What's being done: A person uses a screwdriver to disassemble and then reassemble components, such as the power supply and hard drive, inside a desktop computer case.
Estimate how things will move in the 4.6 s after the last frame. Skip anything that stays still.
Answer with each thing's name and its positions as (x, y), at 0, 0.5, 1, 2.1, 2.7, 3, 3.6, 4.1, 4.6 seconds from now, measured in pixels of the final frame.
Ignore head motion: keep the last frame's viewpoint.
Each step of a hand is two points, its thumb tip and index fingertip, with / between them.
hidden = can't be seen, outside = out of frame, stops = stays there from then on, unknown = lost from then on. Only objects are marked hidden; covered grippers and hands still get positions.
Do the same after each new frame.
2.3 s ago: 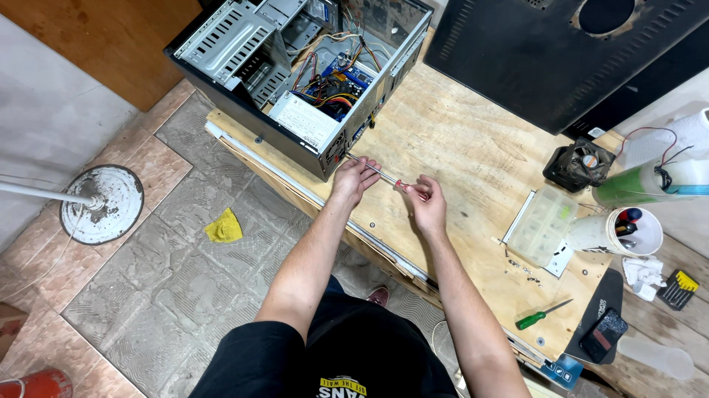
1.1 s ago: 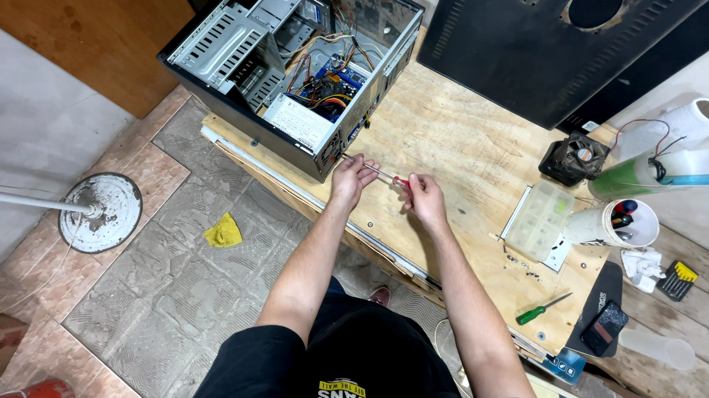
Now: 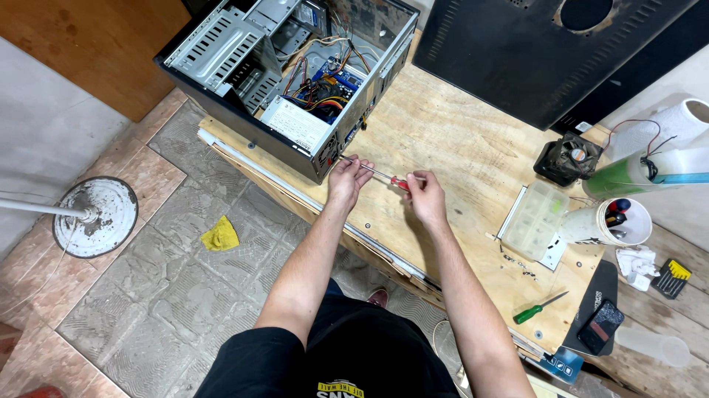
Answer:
red-handled screwdriver: (394, 180) (394, 177) (395, 179) (392, 162) (392, 158) (418, 169) (401, 179) (448, 199) (481, 268)
left hand: (358, 156)/(357, 154) (357, 156)/(359, 160) (359, 160)/(358, 154) (357, 154)/(357, 150) (346, 149)/(351, 153) (374, 169)/(366, 162) (346, 167)/(345, 160) (404, 185)/(404, 182) (472, 250)/(477, 249)
right hand: (406, 176)/(414, 170) (397, 184)/(401, 170) (394, 184)/(399, 178) (390, 166)/(405, 150) (398, 165)/(393, 157) (422, 176)/(422, 166) (403, 184)/(407, 174) (452, 206)/(461, 200) (475, 277)/(485, 266)

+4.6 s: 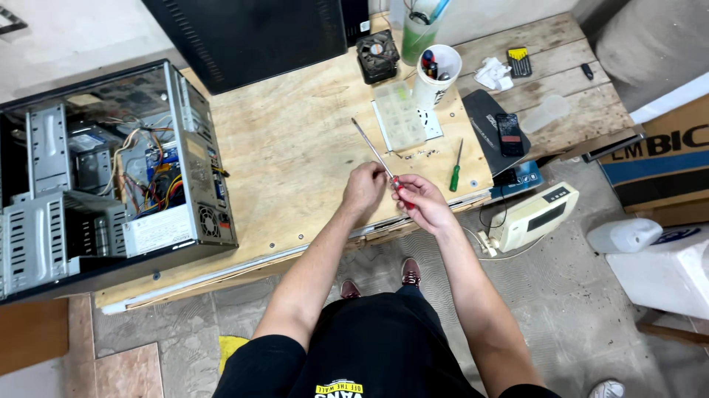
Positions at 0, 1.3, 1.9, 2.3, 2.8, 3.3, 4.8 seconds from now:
red-handled screwdriver: (395, 182) (460, 153) (451, 156) (454, 156) (429, 155) (356, 173) (91, 143)
left hand: (384, 175)/(386, 171) (410, 168)/(410, 166) (421, 169)/(412, 163) (416, 166)/(408, 160) (400, 153)/(395, 152) (287, 198)/(287, 195) (68, 212)/(66, 211)
right hand: (398, 192)/(397, 179) (467, 162)/(463, 150) (456, 163)/(452, 154) (459, 161)/(454, 152) (432, 160)/(426, 130) (404, 132)/(315, 135) (101, 100)/(21, 121)

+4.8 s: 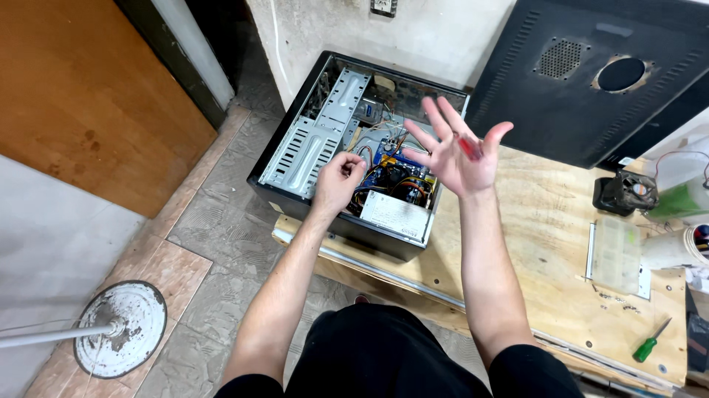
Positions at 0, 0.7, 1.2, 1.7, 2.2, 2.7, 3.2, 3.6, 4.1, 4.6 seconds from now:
red-handled screwdriver: (463, 142) (419, 174) (398, 203) (388, 200) (418, 154) (434, 152) (500, 198) (543, 236) (560, 210) (573, 172)
gray power supply with cables: (395, 217) (396, 205) (390, 210) (389, 207) (401, 173) (421, 169) (475, 191) (507, 227) (534, 212) (559, 175)
left hand: (363, 163)/(361, 161) (375, 206)/(389, 190) (379, 204)/(390, 188) (379, 191)/(384, 181) (374, 120)/(367, 121) (412, 63)/(418, 111) (487, 83)/(517, 70) (521, 145)/(547, 140) (550, 148)/(559, 142) (574, 137)/(586, 128)
right hand: (507, 123)/(436, 100) (395, 175)/(401, 156) (374, 210)/(392, 188) (369, 213)/(383, 184) (384, 177)/(407, 131) (396, 180)/(420, 99) (456, 209)/(491, 149) (506, 250)/(537, 196) (546, 220)/(560, 182) (570, 182)/(577, 145)

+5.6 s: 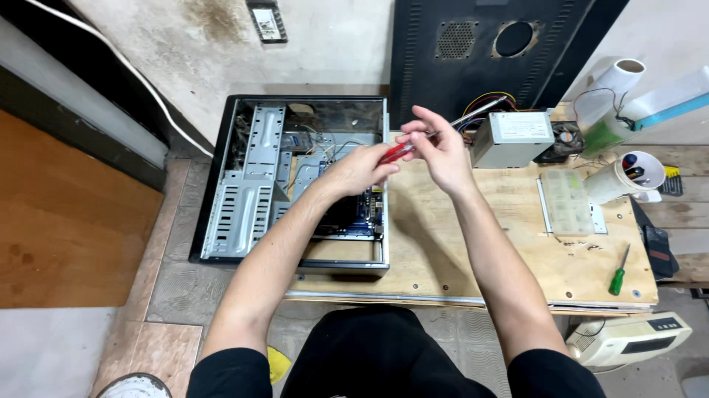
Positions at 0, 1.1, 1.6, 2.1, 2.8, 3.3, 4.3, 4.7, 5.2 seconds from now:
red-handled screwdriver: (408, 146) (314, 176) (311, 171) (288, 141) (266, 64) (267, 67) (267, 93) (262, 104) (270, 103)
left hand: (396, 174)/(396, 163) (299, 188)/(295, 184) (296, 184)/(293, 176) (275, 143)/(266, 126) (254, 55)/(258, 33) (257, 57)/(260, 36) (276, 110)/(284, 108) stops
right hand: (415, 137)/(416, 109) (353, 170)/(363, 173) (352, 169)/(361, 171) (338, 156)/(340, 151) (270, 109)/(276, 110) (270, 110)/(274, 111) (252, 50)/(245, 62) (225, 43)/(234, 73) (255, 85)/(261, 89)

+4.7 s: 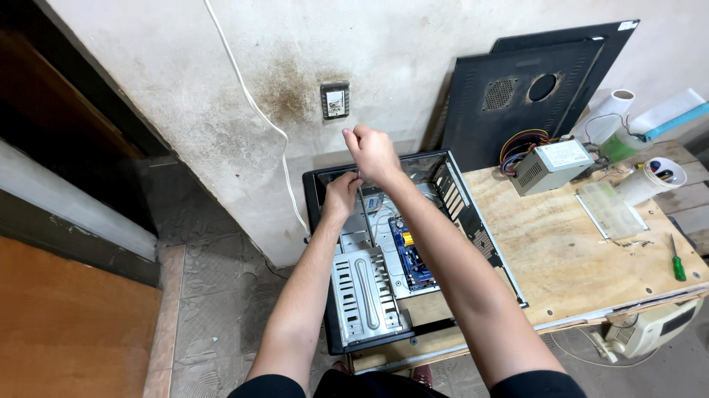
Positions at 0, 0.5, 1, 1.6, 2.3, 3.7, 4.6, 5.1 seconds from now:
red-handled screwdriver: (359, 174) (364, 171) (362, 171) (363, 170) (364, 174) (352, 165) (361, 158) (350, 162)
right hand: (346, 125)/(353, 150) (360, 157)/(364, 160) (346, 158)/(366, 148) (363, 158)/(362, 159) (358, 161)/(366, 150) (363, 187)/(365, 187) (363, 186)/(361, 183) (367, 194)/(367, 190)

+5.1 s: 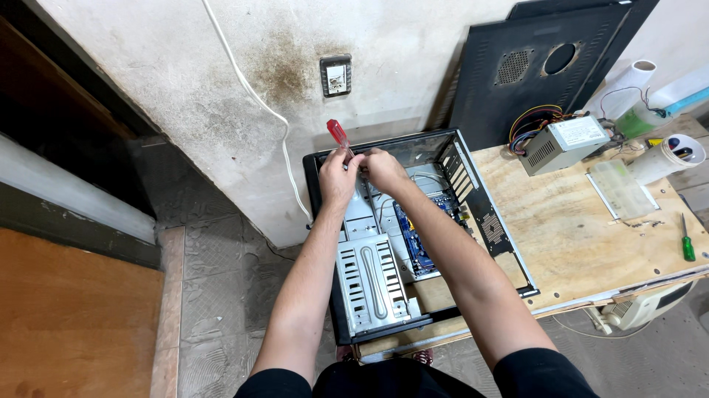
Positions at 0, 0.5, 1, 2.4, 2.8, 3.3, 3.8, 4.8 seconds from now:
red-handled screwdriver: (343, 143) (351, 136) (361, 129) (364, 136) (374, 141) (375, 145) (374, 149) (408, 155)
hard drive with blue label: hidden hidden hidden (374, 181) (380, 182) (385, 183) (384, 177) (464, 175)
left hand: (364, 155)/(351, 159) (361, 152)/(351, 155) (362, 152)/(353, 153) (362, 159)/(359, 157) (367, 164)/(365, 162) (366, 167)/(364, 165) (364, 169)/(363, 167) (404, 182)/(405, 180)
right hand: (362, 175)/(363, 171) (355, 168)/(358, 160) (355, 172)/(358, 163) (375, 189)/(373, 177) (384, 192)/(389, 182) (390, 188)/(394, 178) (390, 187)/(392, 173) (460, 190)/(465, 181)

